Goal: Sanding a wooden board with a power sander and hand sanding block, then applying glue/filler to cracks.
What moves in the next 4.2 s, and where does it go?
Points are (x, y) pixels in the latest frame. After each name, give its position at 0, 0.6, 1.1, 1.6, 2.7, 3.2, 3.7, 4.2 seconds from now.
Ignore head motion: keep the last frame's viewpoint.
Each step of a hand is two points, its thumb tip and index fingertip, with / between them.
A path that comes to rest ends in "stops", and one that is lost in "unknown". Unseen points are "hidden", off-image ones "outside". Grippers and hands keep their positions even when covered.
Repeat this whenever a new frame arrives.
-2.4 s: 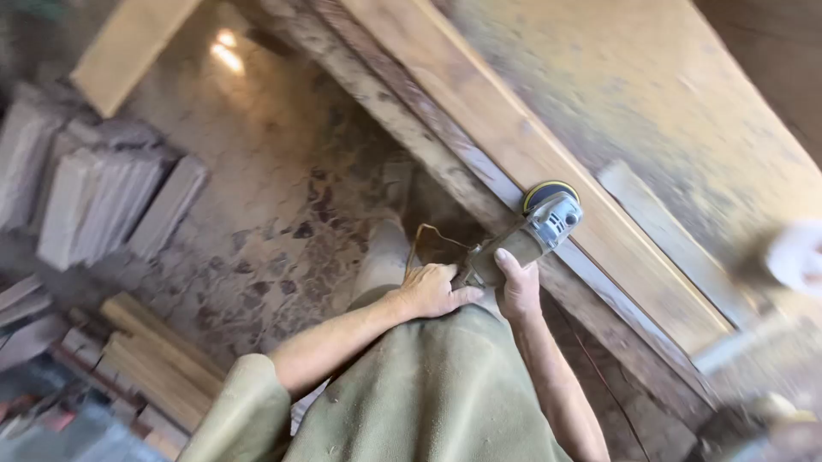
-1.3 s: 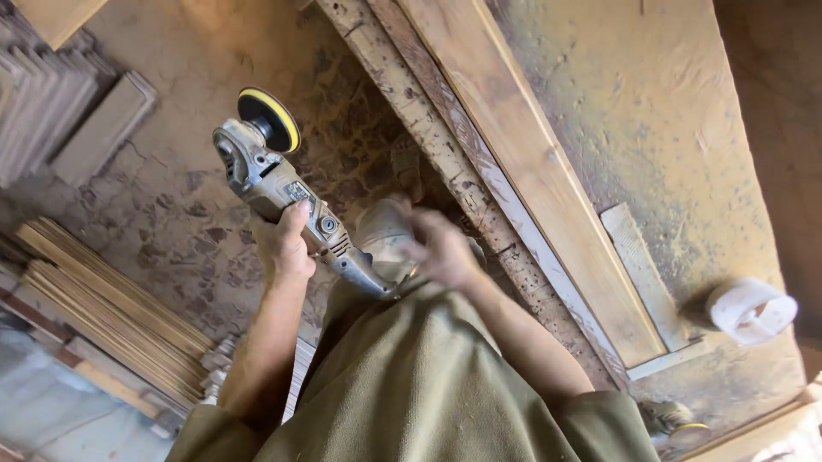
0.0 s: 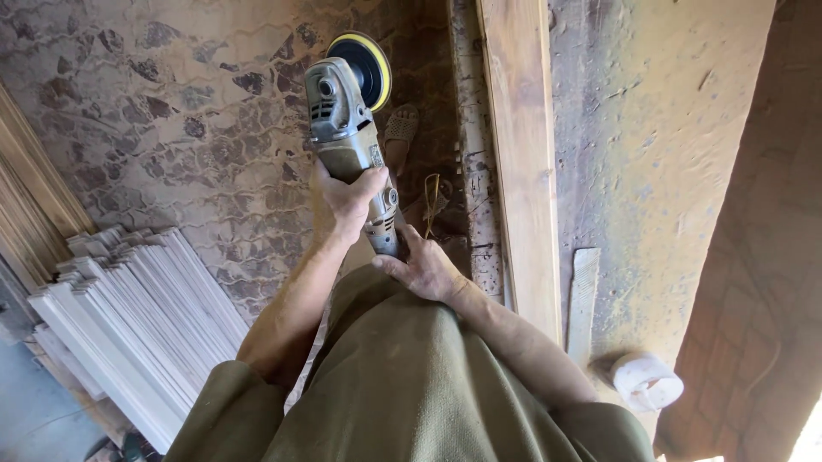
power sander with yellow cord: (353, 148) (388, 138) (405, 120) (411, 123) (416, 210) (428, 212) (576, 320) outside
long wooden board: (524, 160) (524, 160) (524, 160) (524, 160) (494, 144) (510, 135) (543, 173) (543, 173)
left hand: (401, 165)/(355, 150) (411, 184)/(374, 141) (407, 156)/(380, 114) (410, 164)/(384, 127) (367, 237)/(337, 180) (364, 228)/(347, 176) (513, 338)/(568, 306) outside
right hand: (373, 266)/(392, 228) (405, 244)/(433, 209) (475, 205)/(528, 161) (475, 203)/(524, 156) (524, 228)/(570, 219) (597, 242)/(589, 225) (426, 346)/(464, 307) outside

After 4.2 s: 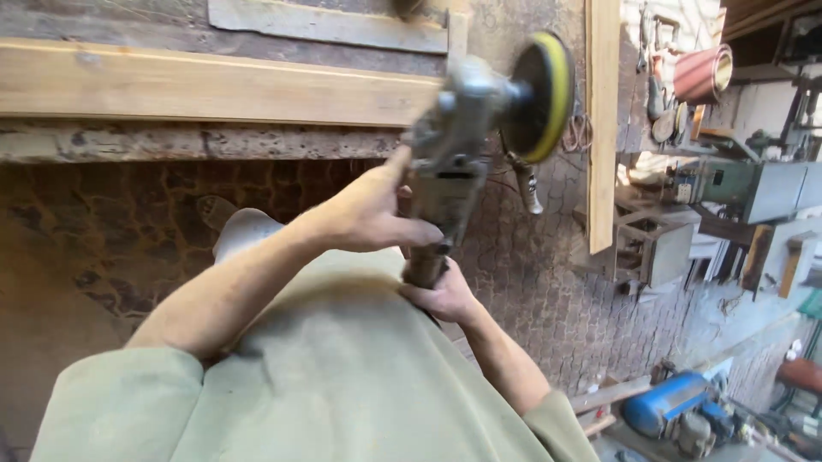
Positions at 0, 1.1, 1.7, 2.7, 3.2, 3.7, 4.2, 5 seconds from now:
power sander with yellow cord: (452, 167) (574, 76) (545, 96) stops
power sander with red cord: (524, 177) (524, 177) (524, 177) (481, 120) (271, 109) (195, 114) (227, 142) (306, 107)
long wooden board: (212, 87) (149, 87) (196, 89) (140, 83) stops
left hand: (446, 246)/(434, 181) (292, 162)/(273, 137) (288, 108)/(244, 85) (223, 291)/(229, 295) (278, 224)/(268, 186) (236, 237)/(216, 242) (262, 233)/(255, 248) (308, 194)/(301, 207)
right hand: (397, 288)/(409, 285) (547, 167)/(568, 159) (436, 235)/(442, 233) (474, 122)/(472, 114) (254, 153)/(261, 102) (154, 162)/(182, 137) (212, 178)/(219, 157) (279, 146)/(287, 127)

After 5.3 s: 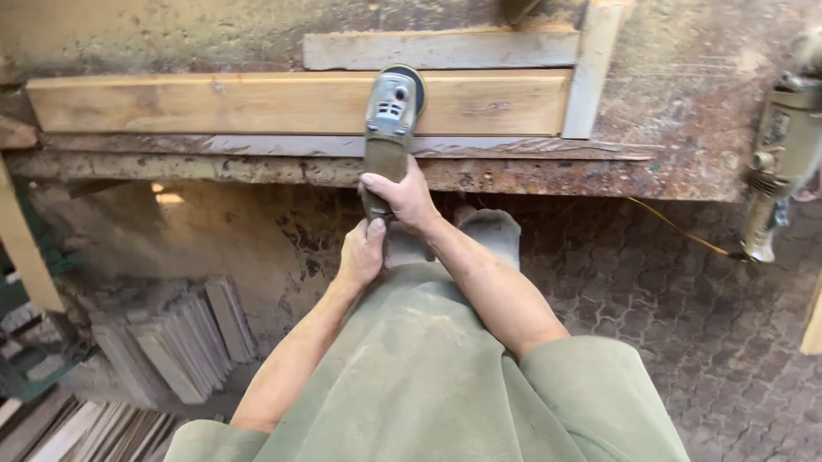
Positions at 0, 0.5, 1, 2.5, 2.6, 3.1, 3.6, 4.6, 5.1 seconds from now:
power sander with red cord: (388, 141) (520, 131) (560, 136) (338, 160) (390, 149) (430, 135) (146, 138) (247, 134) (454, 124)
left hand: (383, 220)/(387, 244) (477, 202)/(464, 221) (518, 205)/(495, 218) (351, 238)/(352, 256) (386, 226)/(381, 241) (378, 205)/(380, 209) (140, 214)/(162, 227) (225, 213)/(240, 230) (367, 192)/(380, 199)
right hand: (353, 182)/(374, 161) (483, 152)/(500, 142) (525, 152)/(532, 144) (300, 205)/(322, 180) (349, 190)/(364, 173) (405, 158)/(410, 144) (121, 178)/(134, 157) (225, 168)/(245, 157) (458, 131)/(453, 120)

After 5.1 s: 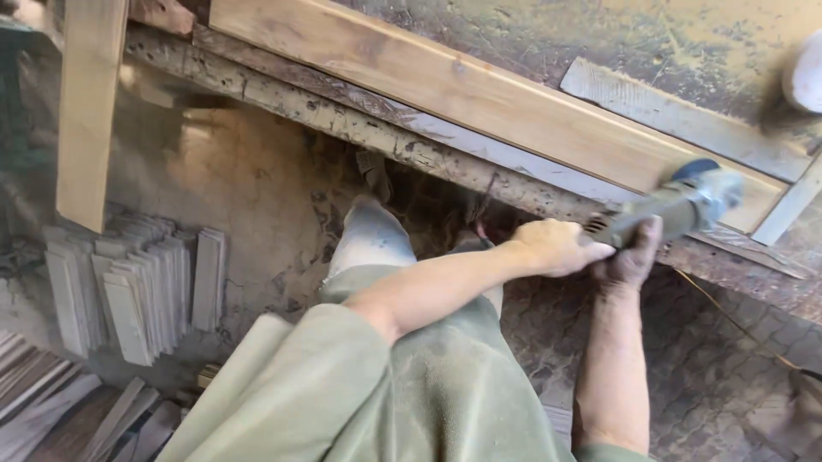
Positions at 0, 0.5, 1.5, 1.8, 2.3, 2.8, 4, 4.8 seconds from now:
power sander with red cord: (661, 212) (309, 67) (251, 90) (261, 98) (610, 196) (555, 155) (203, 191) (302, 93)
long wooden board: (495, 105) (495, 105) (495, 105) (495, 105) (495, 105) (495, 105) (435, 76) (449, 98)
left hand: (611, 249)/(572, 247) (274, 140)/(281, 166) (257, 169)/(269, 192) (263, 180)/(277, 206) (551, 241)/(524, 250) (490, 203)/(470, 214) (235, 207)/(208, 184) (311, 122)/(291, 116)
right hand: (660, 218)/(644, 203) (282, 102)/(296, 87) (215, 118)/(232, 102) (223, 130)/(251, 117) (575, 217)/(573, 208) (547, 165)/(536, 162) (405, 91)/(426, 39) (421, 83)/(434, 73)

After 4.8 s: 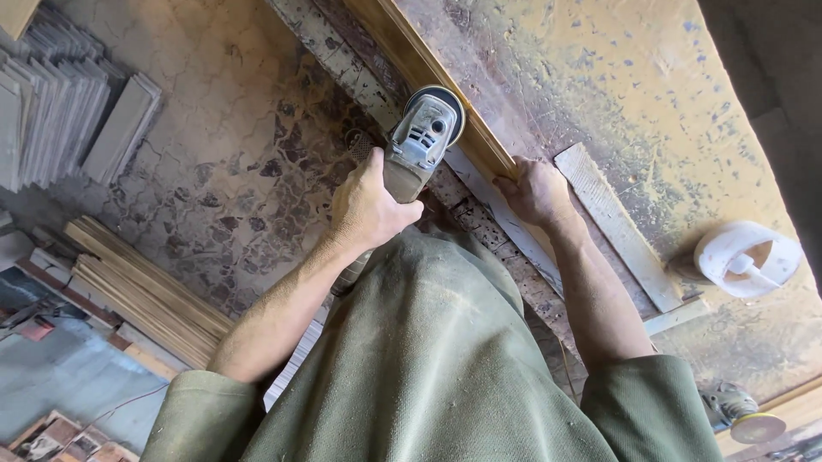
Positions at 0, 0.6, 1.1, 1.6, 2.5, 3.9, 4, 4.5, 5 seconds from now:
power sander with red cord: (414, 160) (442, 211) (288, 258) (234, 301) (320, 241) (355, 212) (326, 204) (246, 242) (145, 237)
long wooden board: (482, 148) (491, 143) (561, 157) (471, 139) (454, 149) (431, 140) (418, 138) (383, 121) (409, 75)
left hand: (413, 206)/(384, 162) (440, 248)/(420, 199) (316, 297)/(277, 265) (257, 325)/(222, 303) (334, 273)/(308, 253) (361, 244)/(342, 225) (336, 232)/(317, 217) (277, 262)/(248, 248) (179, 249)/(117, 238)
right hand: (496, 184)/(508, 179) (504, 180)/(520, 183) (510, 192)/(529, 231) (413, 150)/(423, 153) (496, 175)/(531, 174) (491, 191)/(521, 201) (488, 197)/(521, 205) (472, 194)/(487, 158) (529, 147)/(558, 84)

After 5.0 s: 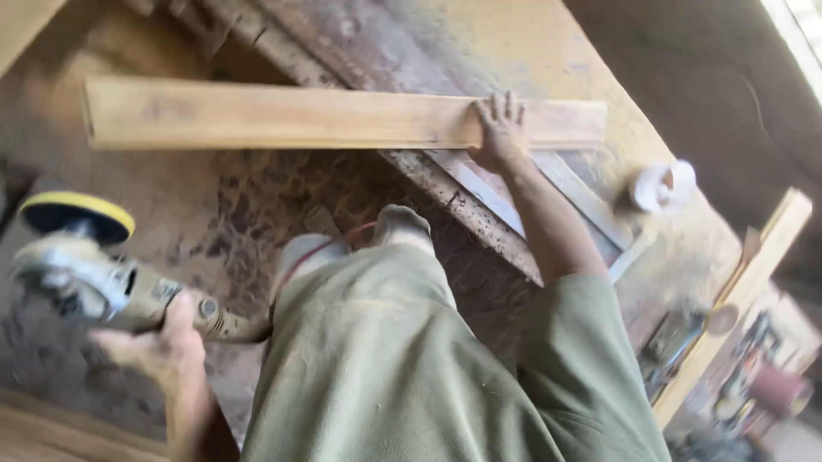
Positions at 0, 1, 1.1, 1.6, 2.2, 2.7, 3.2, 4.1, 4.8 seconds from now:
power sander with red cord: (135, 293) (195, 261) (209, 261) (312, 250) (561, 259) (578, 414) (585, 397) (624, 347) (624, 347)
long wooden board: (353, 118) (416, 107) (417, 112) (467, 134) (467, 134) (467, 134) (467, 134) (467, 134) (355, 85)
left hand: (175, 299)/(101, 300) (199, 272)/(128, 229) (209, 274)/(137, 230) (298, 265)/(253, 216) (502, 305)/(515, 259) (526, 399)/(534, 379) (394, 229)/(387, 202) (356, 187)/(346, 156) (315, 129)/(309, 105)
right hand: (470, 152)/(478, 100) (455, 137)/(457, 70) (454, 139)/(456, 75) (329, 309)/(298, 275) (416, 302)/(414, 288) (461, 364)/(469, 366) (487, 383)/(484, 390) (558, 365)/(580, 382) (447, 285)/(452, 281)

